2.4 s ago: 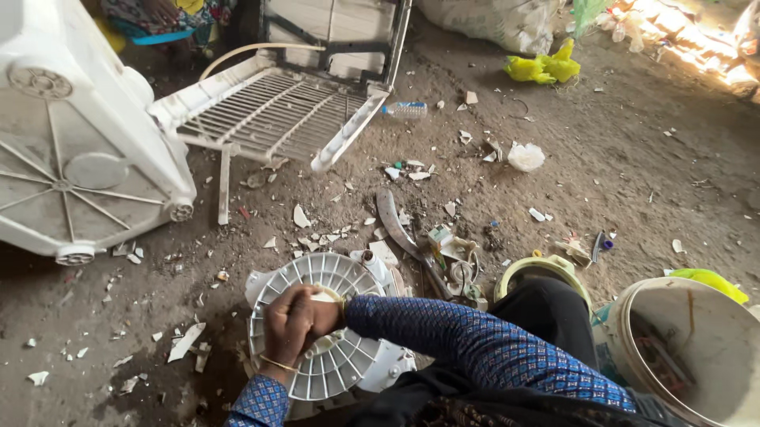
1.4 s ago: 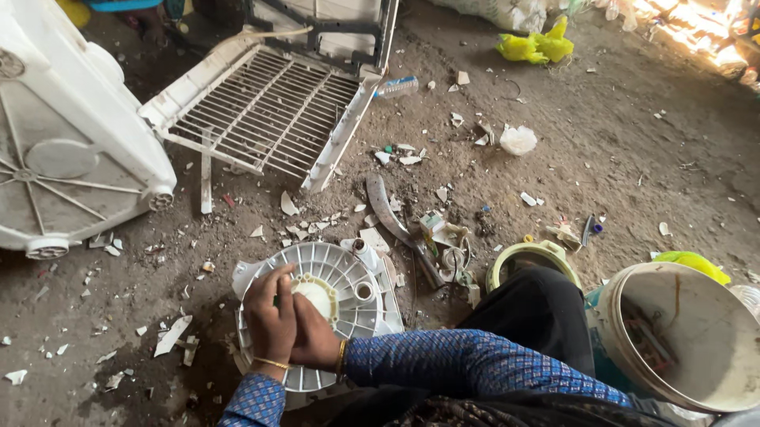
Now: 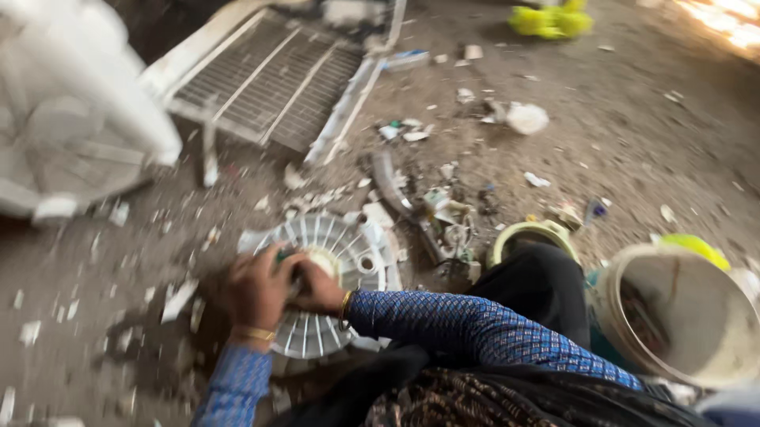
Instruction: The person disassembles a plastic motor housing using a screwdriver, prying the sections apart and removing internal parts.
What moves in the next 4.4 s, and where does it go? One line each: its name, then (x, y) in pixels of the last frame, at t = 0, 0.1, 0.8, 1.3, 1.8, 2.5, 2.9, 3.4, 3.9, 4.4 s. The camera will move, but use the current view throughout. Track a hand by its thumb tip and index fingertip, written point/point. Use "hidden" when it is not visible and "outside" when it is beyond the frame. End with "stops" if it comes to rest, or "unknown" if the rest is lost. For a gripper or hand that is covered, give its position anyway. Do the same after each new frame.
green-handled screwdriver: (285, 257) (290, 269) (299, 273) hidden hidden (296, 261) (306, 274) (293, 262) (306, 270) hidden
left hand: (296, 260)/(285, 249) (301, 263)/(285, 260) (301, 272)/(285, 266) (296, 281)/(298, 265) (296, 263)/(293, 265) (296, 268)/(287, 266) (297, 278)/(294, 265) (298, 270)/(284, 264) (303, 268)/(291, 268) (287, 265)/(282, 265)
right hand: (287, 293)/(284, 264) (286, 296)/(280, 274) (294, 287)/(289, 271) (305, 282)/(295, 276) (295, 296)/(302, 262) (302, 294)/(301, 255) (305, 283)/(291, 268) (294, 280)/(287, 266) (294, 282)/(293, 268) (289, 286)/(287, 258)

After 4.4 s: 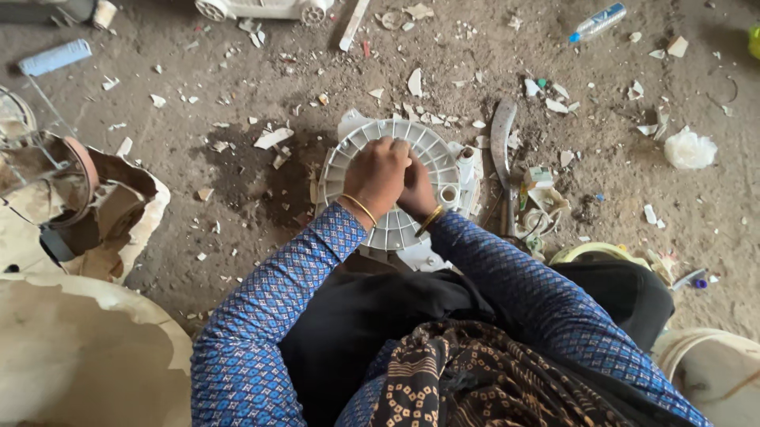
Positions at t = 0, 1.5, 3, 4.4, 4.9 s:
green-handled screwdriver: hidden hidden (466, 201) (439, 205) (442, 208)
left hand: (408, 161)/(403, 159) (417, 175)/(420, 155) (391, 204)/(387, 207) (391, 202)/(387, 202) (395, 211)/(392, 208)
right hand: (385, 182)/(394, 156) (402, 182)/(400, 170) (465, 211)/(463, 195) (441, 222)/(443, 203) (446, 225)/(450, 206)

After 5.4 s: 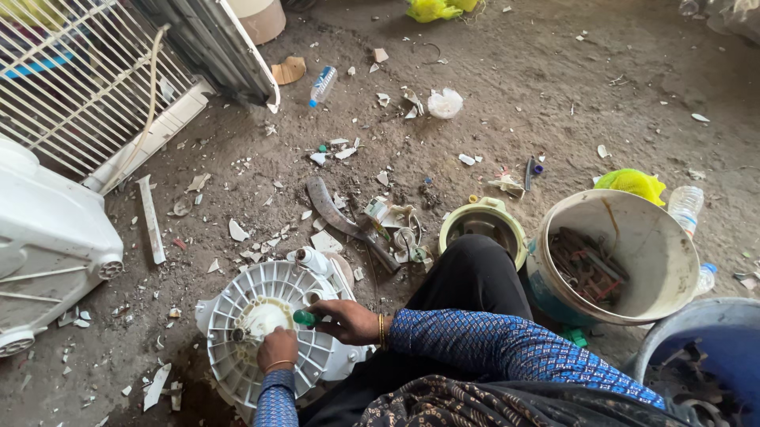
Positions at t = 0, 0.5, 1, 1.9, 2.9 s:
green-handled screwdriver: (303, 318) (307, 315) (286, 332) (242, 368) (234, 396)
round white ribbed plastic motor housing: (271, 329) (271, 329) (271, 329) (270, 329) (249, 347)
left hand: (289, 331)/(286, 336) (287, 325)/(279, 334) (368, 258)/(360, 226) (243, 386)/(238, 364) (232, 407)/(228, 396)
right hand: (317, 331)/(306, 313) (321, 327)/(308, 310) (325, 315)/(318, 299) (350, 350)/(364, 340) (314, 359)/(299, 324)

